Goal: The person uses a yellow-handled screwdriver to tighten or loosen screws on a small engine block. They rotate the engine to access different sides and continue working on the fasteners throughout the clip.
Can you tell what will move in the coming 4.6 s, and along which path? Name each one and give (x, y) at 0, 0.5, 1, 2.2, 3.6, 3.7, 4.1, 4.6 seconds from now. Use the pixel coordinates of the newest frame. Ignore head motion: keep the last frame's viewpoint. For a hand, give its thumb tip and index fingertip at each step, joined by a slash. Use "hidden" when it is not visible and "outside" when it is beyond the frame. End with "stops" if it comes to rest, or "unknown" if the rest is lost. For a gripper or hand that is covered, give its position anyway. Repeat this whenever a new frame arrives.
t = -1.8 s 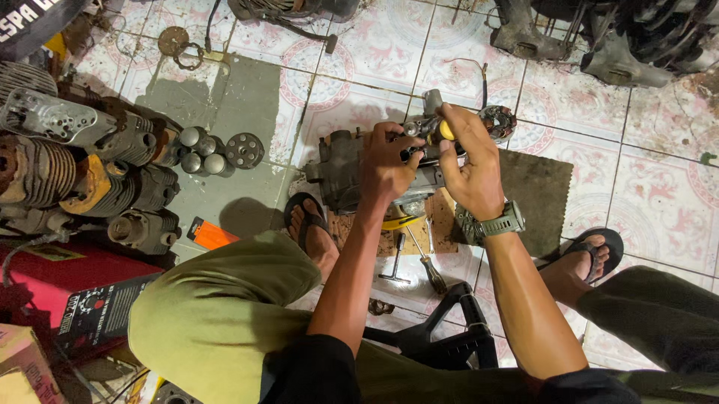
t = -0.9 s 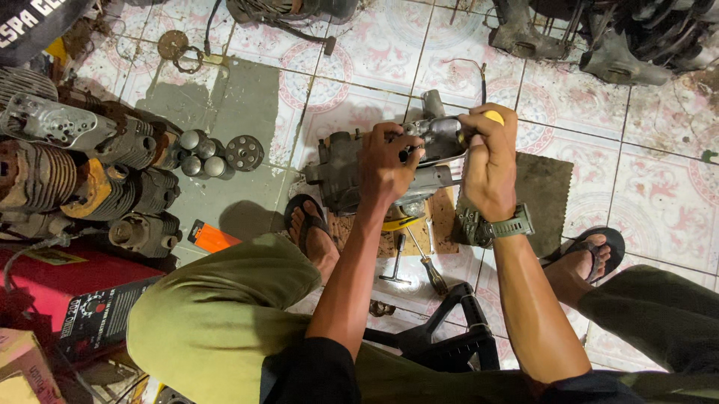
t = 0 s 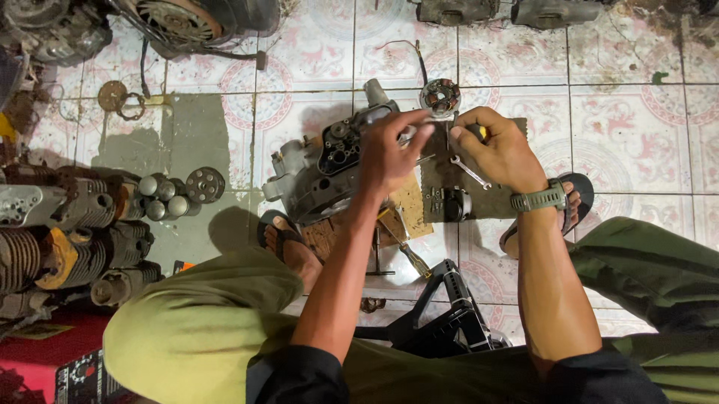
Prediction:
yellow-handled screwdriver: (474, 132) (459, 154) (448, 148) (448, 116) (364, 114) (361, 114) (350, 117) (338, 119)
left hand: (431, 129)/(429, 117) (385, 149)/(386, 139) (378, 140)/(383, 130) (309, 156)/(314, 145) (319, 157)/(322, 147) (319, 157)/(323, 146) (321, 161)/(329, 145) (323, 162)/(333, 148)
right hand: (455, 138)/(453, 133) (452, 157)/(456, 153) (444, 153)/(451, 147) (449, 108)/(465, 90) (344, 121)/(379, 102) (341, 122)/(375, 103) (332, 124)/(367, 106) (317, 133)/(346, 105)

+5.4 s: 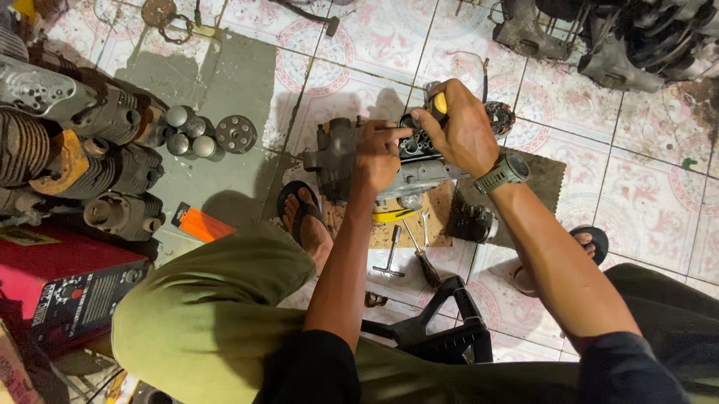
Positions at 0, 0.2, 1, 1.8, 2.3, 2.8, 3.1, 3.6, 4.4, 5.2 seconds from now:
left hand: (393, 137)/(412, 128) (394, 136)/(413, 130) (389, 141)/(406, 133) (393, 139)/(410, 130) (406, 129)/(412, 120) (408, 132)/(413, 125) (410, 134)/(412, 128) (411, 129)/(410, 132) stops
right hand: (417, 111)/(436, 97) (414, 112)/(430, 100) (411, 113)/(420, 92) (428, 111)/(436, 91) (432, 115)/(432, 91) (432, 114)/(430, 91) (433, 111)/(434, 86) (436, 112)/(442, 80) (449, 113)/(443, 96) (437, 112)/(440, 88)

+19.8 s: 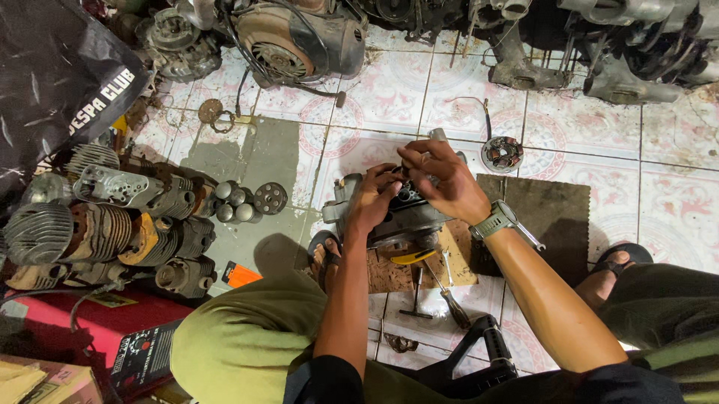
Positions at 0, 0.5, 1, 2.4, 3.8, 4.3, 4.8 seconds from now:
yellow-handled screwdriver: (408, 165) (407, 167) (409, 163) (409, 162) (478, 190) (533, 185) (531, 205)
left hand: (397, 180)/(404, 175) (396, 181)/(404, 175) (394, 180)/(401, 173) (401, 184)/(399, 181) (446, 176)/(448, 170) (475, 177)/(477, 169) (466, 188)/(468, 182)
right hand: (409, 173)/(398, 151) (406, 176)/(398, 157) (412, 172)/(401, 147) (410, 175)/(399, 148) (454, 193)/(458, 188) (514, 182)/(510, 176) (515, 203)/(514, 204)

